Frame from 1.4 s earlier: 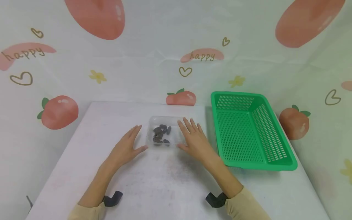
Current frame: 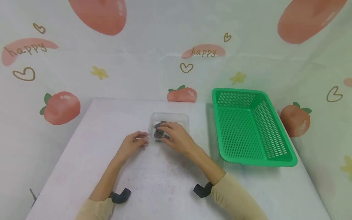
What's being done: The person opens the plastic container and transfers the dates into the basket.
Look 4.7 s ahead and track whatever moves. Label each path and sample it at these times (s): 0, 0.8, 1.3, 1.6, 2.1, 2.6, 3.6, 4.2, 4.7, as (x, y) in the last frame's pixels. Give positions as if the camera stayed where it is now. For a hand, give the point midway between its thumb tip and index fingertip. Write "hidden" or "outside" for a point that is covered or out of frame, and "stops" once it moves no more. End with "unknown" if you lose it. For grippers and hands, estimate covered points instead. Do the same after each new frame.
right hand: (157, 135) (151, 134) (148, 134) (147, 136) (146, 136) (148, 135) (147, 129) (147, 122) (149, 114)

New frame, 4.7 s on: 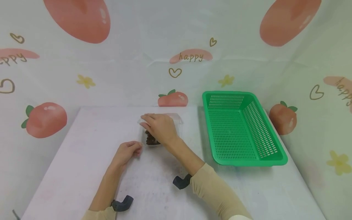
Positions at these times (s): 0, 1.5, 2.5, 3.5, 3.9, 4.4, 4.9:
left hand: (139, 146) (142, 137) (143, 138) (144, 141) stops
right hand: (139, 120) (176, 104) (181, 113) (163, 132) (161, 135) (159, 139) (158, 139)

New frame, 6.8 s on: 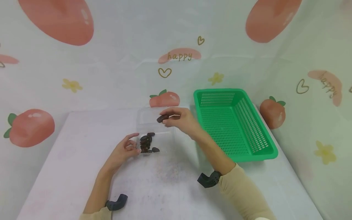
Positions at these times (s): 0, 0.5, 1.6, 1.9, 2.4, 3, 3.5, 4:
dark brown date: (162, 119) (178, 103) (203, 97) (203, 101) (203, 106) (203, 111) stops
right hand: (160, 118) (177, 103) (204, 96) (206, 100) (205, 106) (203, 111) (206, 108) (204, 99)

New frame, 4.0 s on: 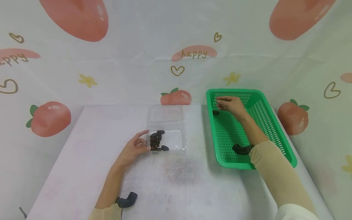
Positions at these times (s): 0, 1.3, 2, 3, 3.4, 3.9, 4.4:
right hand: (217, 100) (180, 107) (166, 121) (162, 136) (162, 140) (161, 144) (162, 149)

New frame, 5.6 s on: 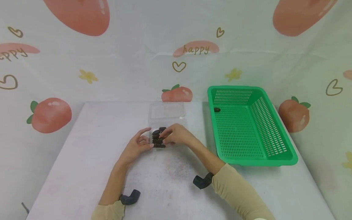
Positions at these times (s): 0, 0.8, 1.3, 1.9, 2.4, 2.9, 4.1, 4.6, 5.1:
dark brown date: (162, 138) (169, 123) (181, 115) (199, 104) (214, 100) (220, 101) (227, 103) (227, 108) (225, 109)
right hand: (160, 141) (168, 123) (181, 115) (200, 104) (215, 100) (222, 101) (228, 103) (229, 107) (228, 109)

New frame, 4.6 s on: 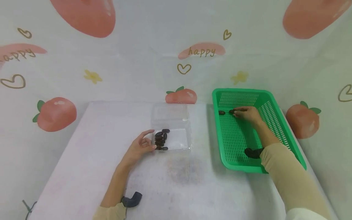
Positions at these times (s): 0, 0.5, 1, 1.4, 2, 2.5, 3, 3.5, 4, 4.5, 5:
right hand: (234, 110) (233, 112) (236, 107) (230, 102) (209, 97) (191, 106) (180, 114) (171, 117) (166, 120) (166, 124) (165, 128)

